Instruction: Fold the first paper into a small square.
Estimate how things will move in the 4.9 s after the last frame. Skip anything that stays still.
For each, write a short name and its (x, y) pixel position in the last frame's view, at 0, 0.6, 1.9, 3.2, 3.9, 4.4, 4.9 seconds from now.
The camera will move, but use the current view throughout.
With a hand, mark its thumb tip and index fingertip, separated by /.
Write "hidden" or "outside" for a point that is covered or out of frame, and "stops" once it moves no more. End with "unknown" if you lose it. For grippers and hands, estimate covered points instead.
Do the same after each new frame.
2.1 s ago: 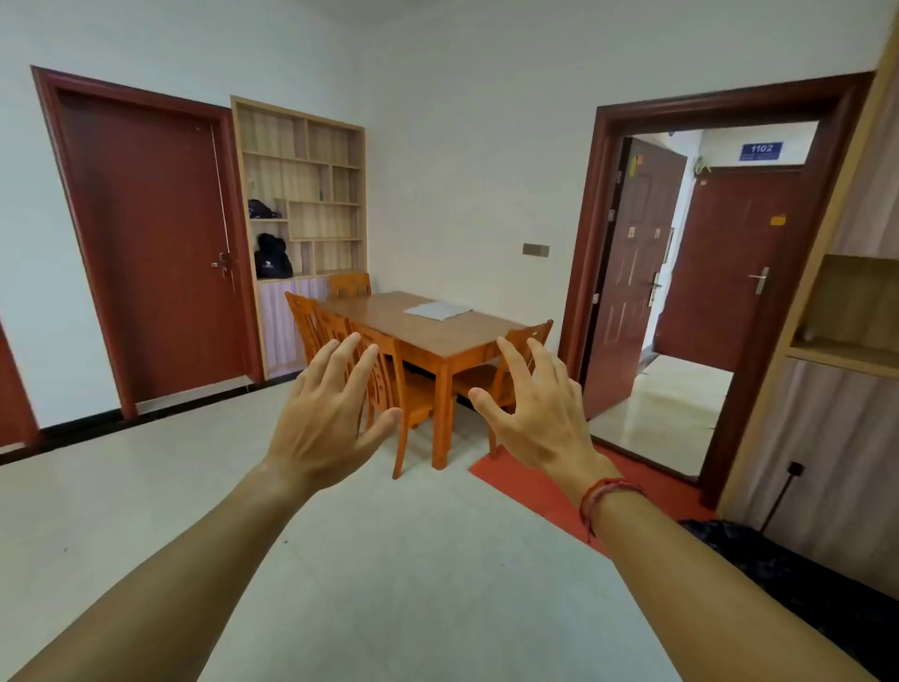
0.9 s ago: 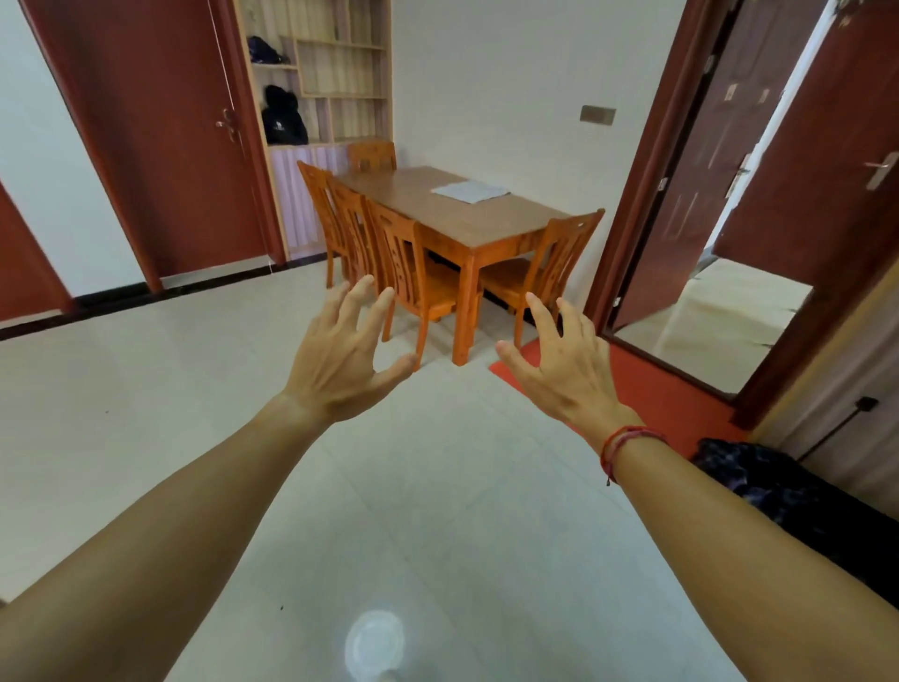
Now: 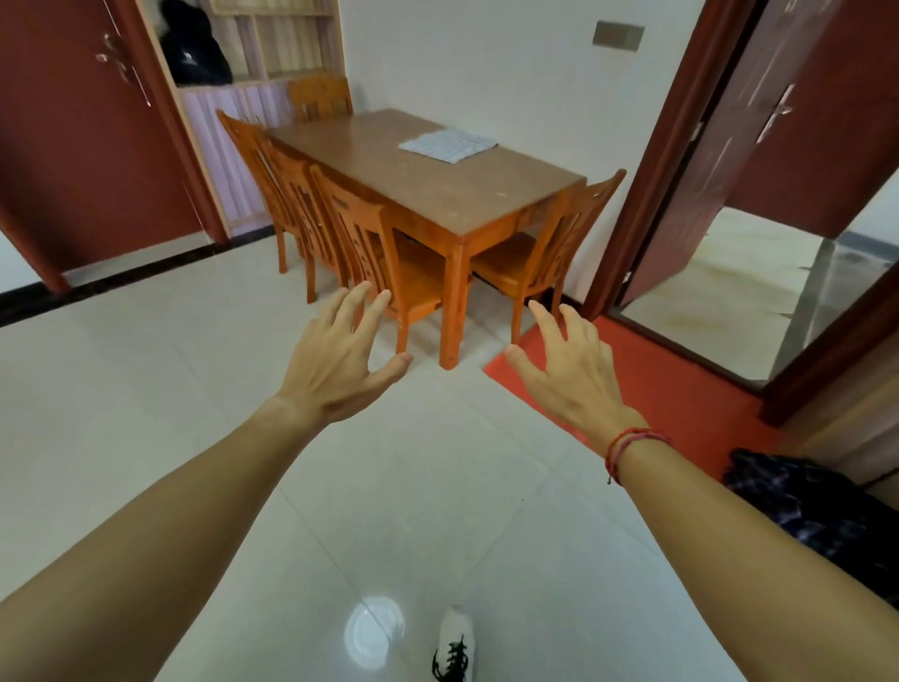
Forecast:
left hand: (406, 349)/(379, 291) (449, 227)/(427, 198) (451, 147)/(440, 134) (439, 138)/(430, 131) (440, 145)/(432, 143) (443, 155)/(436, 149) (442, 159)/(440, 158)
right hand: (512, 343)/(535, 300) (512, 229)/(525, 208) (487, 149)/(496, 138) (462, 137)/(470, 131) (457, 147)/(461, 142) (451, 157)/(454, 153) (449, 162)/(452, 156)

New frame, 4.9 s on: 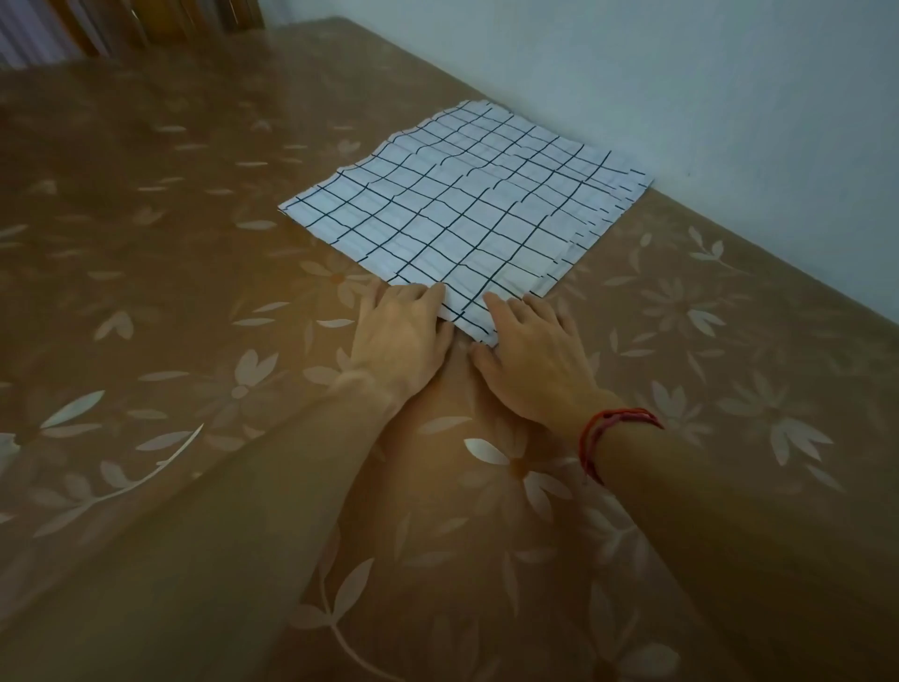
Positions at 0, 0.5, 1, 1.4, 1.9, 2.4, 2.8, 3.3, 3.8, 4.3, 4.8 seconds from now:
white grid-patterned paper sheet: (468, 214) (456, 234) (450, 254) (453, 267) (460, 294) (515, 390) (528, 612) outside outside outside outside
left hand: (445, 316)/(440, 296) (431, 341)/(426, 354) (432, 359)/(444, 337) (431, 373)/(434, 368) (431, 408)/(431, 406) (264, 561)/(249, 550) outside unknown
right hand: (477, 337)/(490, 291) (492, 363)/(497, 328) (514, 378)/(506, 382) (515, 388)/(521, 379) (541, 430)/(540, 425) (689, 642)/(691, 611) outside unknown

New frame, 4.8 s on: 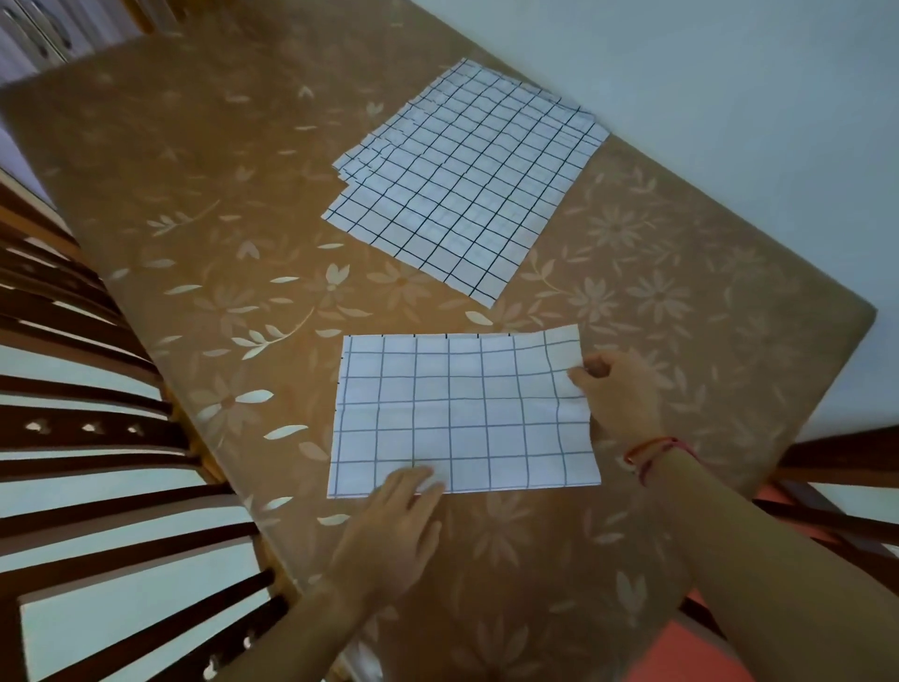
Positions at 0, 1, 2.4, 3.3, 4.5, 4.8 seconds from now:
left hand: (438, 518)/(441, 485) (440, 540)/(432, 496) (374, 537)/(357, 485) (460, 464)/(463, 412) stops
right hand: (573, 370)/(577, 376) (458, 545)/(472, 494) (535, 533)/(564, 477) (566, 443)/(575, 431) (558, 376)/(566, 385) (573, 415)/(576, 425)

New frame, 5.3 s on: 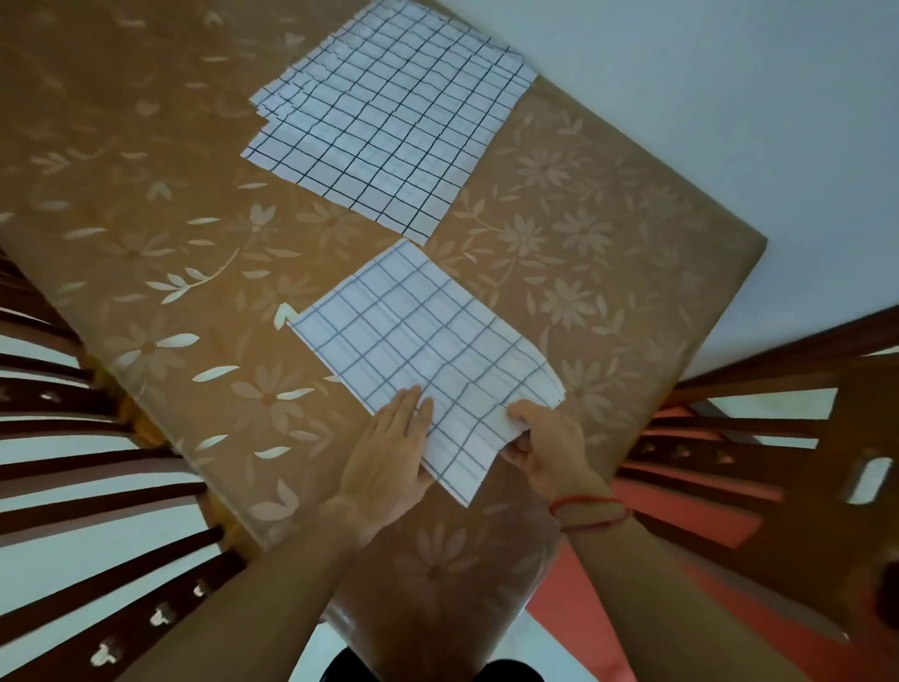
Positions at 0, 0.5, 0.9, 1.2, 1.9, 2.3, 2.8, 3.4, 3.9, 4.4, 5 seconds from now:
white grid-patterned paper sheet: (426, 364) (411, 386) (416, 435) (414, 429) (413, 399) (407, 386) (411, 382) stops
left hand: (432, 475)/(424, 408) (371, 483)/(399, 420) (337, 507)/(374, 447) (320, 531)/(339, 472) (322, 427)/(329, 423) (326, 385)/(320, 397) (355, 426)/(332, 386) (340, 401)/(328, 370) (396, 485)/(395, 445) (387, 482)/(385, 437) (352, 484)/(347, 447)
right hand: (504, 412)/(507, 407) (507, 477)/(511, 451) (517, 478)/(501, 460) (505, 501)/(510, 495) (501, 421)/(495, 412) (472, 370)/(479, 394) (475, 382)/(477, 376) (473, 350)/(482, 343) (425, 455)/(427, 417) (407, 482)/(421, 435) (369, 495)/(370, 444)

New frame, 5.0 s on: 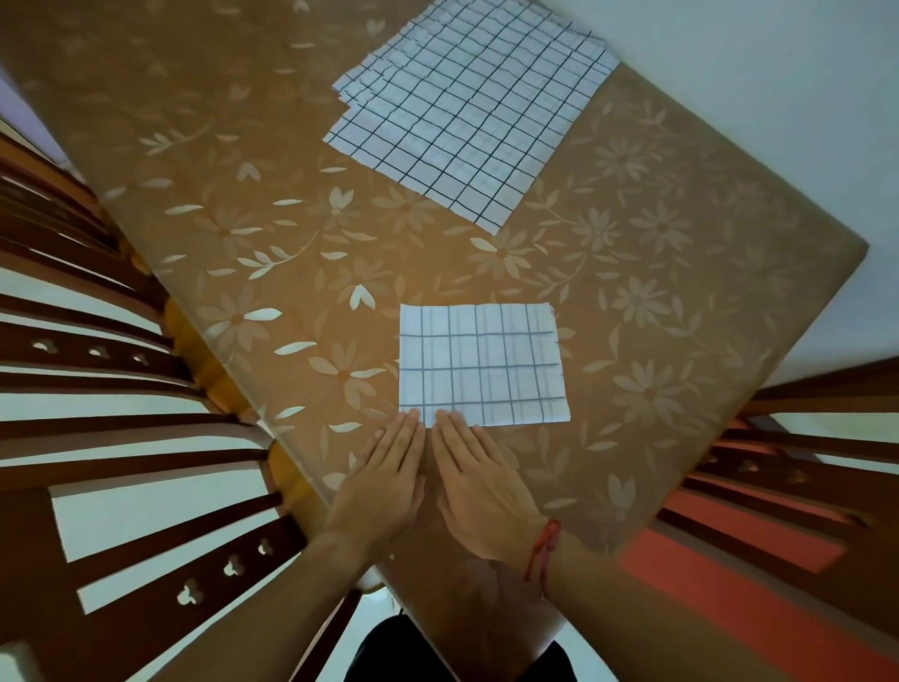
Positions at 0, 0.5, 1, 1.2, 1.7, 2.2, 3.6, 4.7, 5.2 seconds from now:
white grid-patterned paper sheet: (482, 364) (483, 364) (481, 366) (483, 366) (484, 362) (485, 361) (504, 392) (485, 431) (485, 405)
left hand: (420, 464)/(414, 428) (417, 469)/(413, 427) (422, 462)/(417, 425) (431, 441)/(423, 422) (445, 433)/(452, 401) (447, 432)/(452, 399) (453, 463)/(463, 417) (418, 475)/(422, 453) (422, 431)/(420, 408)
right hand: (437, 477)/(438, 428) (461, 479)/(477, 425) (531, 468)/(554, 422) (534, 459)/(554, 421) (562, 362)/(554, 372) (545, 333)/(544, 350) (523, 453)/(521, 440) (555, 477)/(544, 463) (543, 427)/(552, 434)

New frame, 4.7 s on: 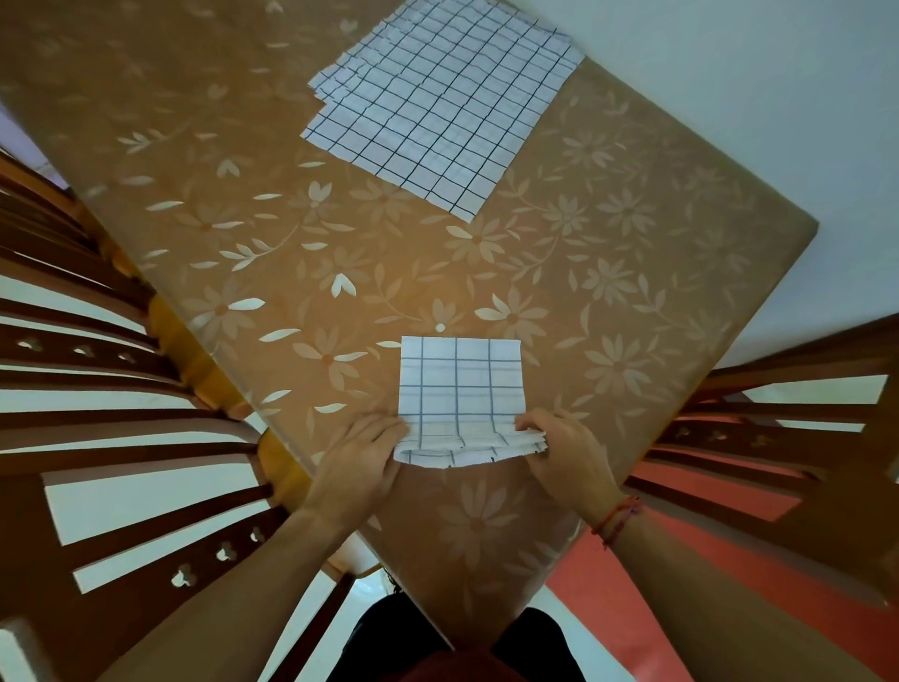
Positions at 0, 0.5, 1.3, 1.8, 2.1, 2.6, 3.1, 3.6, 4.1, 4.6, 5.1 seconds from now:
white grid-patterned paper sheet: (464, 405) (463, 381) (463, 373) (461, 368) (462, 369) (463, 371) (462, 371) (464, 370) (462, 370) (466, 364) (461, 403)
left hand: (400, 448)/(404, 429) (404, 408)/(401, 386) (408, 389)/(406, 354) (406, 384)/(404, 347) (405, 385)/(405, 347) (406, 384)/(404, 345) (406, 383)/(404, 347) (407, 383)/(405, 347) (408, 382)/(405, 351) (425, 419)/(433, 370) (428, 458)/(430, 415)
right hand: (530, 446)/(519, 433) (518, 400)/(527, 406) (514, 375)/(522, 375) (462, 369)/(471, 338) (415, 371)/(417, 336) (438, 382)/(457, 337) (481, 387)/(503, 344) (484, 367)/(487, 316) (481, 348)/(490, 346) (500, 370)/(499, 373) (487, 424)/(486, 423)

